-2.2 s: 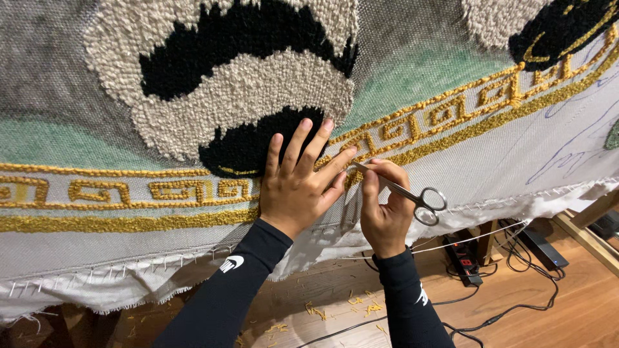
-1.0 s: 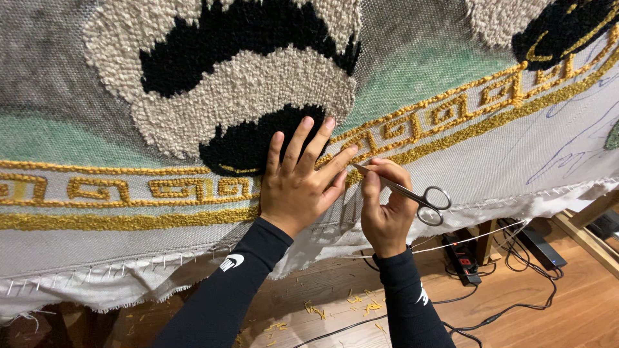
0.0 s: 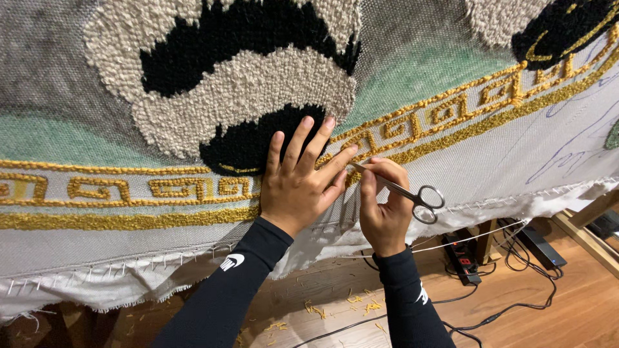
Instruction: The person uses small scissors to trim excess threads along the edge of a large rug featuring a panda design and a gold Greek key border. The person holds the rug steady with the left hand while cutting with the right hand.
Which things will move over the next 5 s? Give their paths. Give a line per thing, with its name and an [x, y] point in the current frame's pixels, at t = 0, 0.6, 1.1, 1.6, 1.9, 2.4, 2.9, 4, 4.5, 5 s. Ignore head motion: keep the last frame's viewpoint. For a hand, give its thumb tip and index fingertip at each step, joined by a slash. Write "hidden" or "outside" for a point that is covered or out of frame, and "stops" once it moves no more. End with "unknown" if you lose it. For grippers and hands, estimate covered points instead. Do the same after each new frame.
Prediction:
small silver scissors: [401, 190] [401, 190] [402, 192] [412, 194] [404, 192] [414, 197] [406, 195] [426, 199] [411, 196] [411, 197]
left hand: [346, 171]/[354, 148] [345, 172]/[354, 148] [345, 172]/[354, 150] [346, 171]/[354, 149] [345, 172]/[353, 149] [344, 172]/[353, 149] [344, 172]/[353, 149] [349, 181]/[347, 128] stops
right hand: [367, 176]/[372, 167] [367, 175]/[372, 166] [368, 177]/[372, 167] [376, 177]/[381, 168] [370, 175]/[374, 166] [378, 178]/[383, 170] [372, 178]/[377, 169] [391, 183]/[392, 169] [374, 179]/[374, 166] [372, 178]/[374, 166]

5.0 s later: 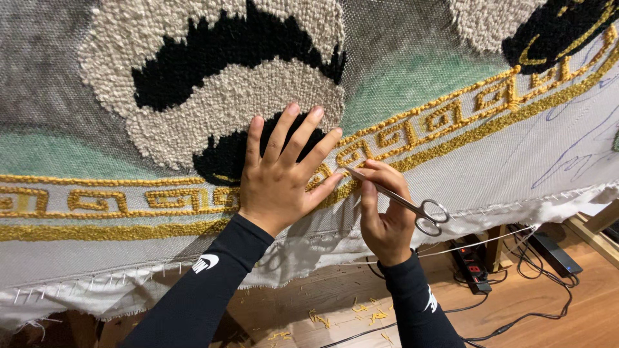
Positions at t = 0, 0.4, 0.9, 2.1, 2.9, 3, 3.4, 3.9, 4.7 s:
small silver scissors: [403, 201] [415, 204] [387, 190] [380, 189] [382, 189] [384, 190] [389, 192] [380, 187] [377, 191]
left hand: [343, 176]/[338, 131] [323, 165]/[323, 124] [320, 159]/[321, 125] [324, 156]/[320, 125] [322, 155]/[320, 125] [321, 155]/[320, 126] [323, 154]/[320, 126] [322, 155]/[321, 125] [319, 163]/[315, 131]
right hand: [365, 183]/[365, 171] [376, 185]/[379, 172] [350, 171]/[351, 160] [342, 169]/[346, 158] [343, 170]/[349, 157] [343, 172]/[346, 161] [347, 171]/[352, 160] [343, 170]/[345, 159] [342, 174]/[344, 163]

